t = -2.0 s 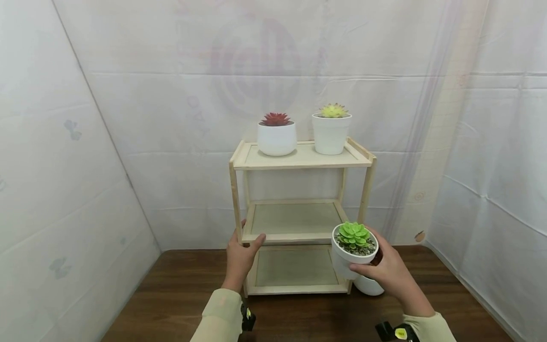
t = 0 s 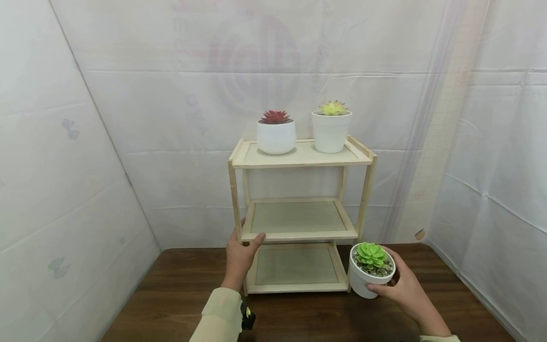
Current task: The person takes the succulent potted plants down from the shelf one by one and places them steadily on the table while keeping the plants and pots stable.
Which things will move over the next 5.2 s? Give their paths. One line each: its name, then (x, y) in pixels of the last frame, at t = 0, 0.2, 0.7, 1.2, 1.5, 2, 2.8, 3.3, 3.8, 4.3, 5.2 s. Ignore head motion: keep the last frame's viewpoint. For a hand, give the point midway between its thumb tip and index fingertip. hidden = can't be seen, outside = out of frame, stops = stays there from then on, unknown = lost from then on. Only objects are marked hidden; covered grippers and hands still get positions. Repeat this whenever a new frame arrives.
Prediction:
bright green succulent in white pot: (371, 270) (373, 271) (376, 277) (379, 282) (380, 285) (381, 289) (383, 293) (383, 297) stops
right hand: (367, 266) (369, 268) (373, 274) (376, 280) (377, 283) (378, 285) (378, 288) (380, 293) stops

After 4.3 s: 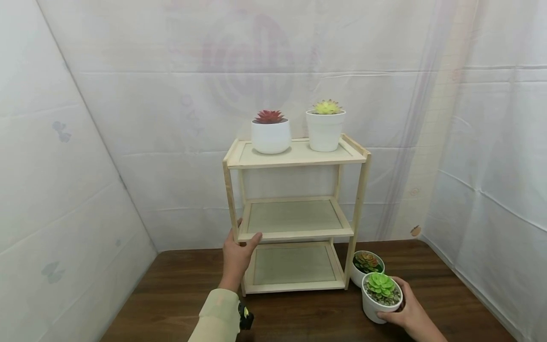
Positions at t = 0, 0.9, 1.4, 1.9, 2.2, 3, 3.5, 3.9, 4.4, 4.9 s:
right hand: (378, 294) (380, 291) (385, 286) (388, 280) (391, 276) (392, 261) (391, 253) (389, 245) (391, 236) (393, 228)

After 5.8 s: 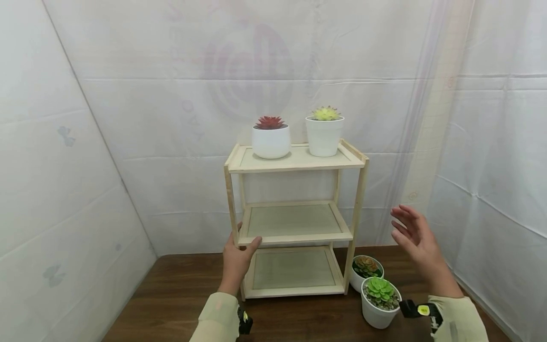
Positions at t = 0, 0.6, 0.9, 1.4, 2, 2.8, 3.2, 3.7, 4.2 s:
right hand: (391, 220) (390, 210) (390, 203) (387, 193) (385, 181) (377, 167) (372, 161) (367, 158) (360, 158)

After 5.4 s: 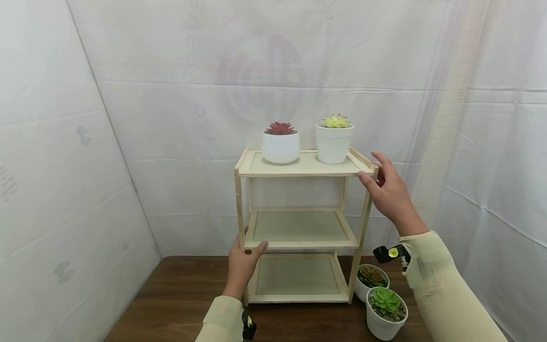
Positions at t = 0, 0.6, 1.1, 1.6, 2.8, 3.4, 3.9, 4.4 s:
right hand: (360, 161) (356, 161) (351, 166) stops

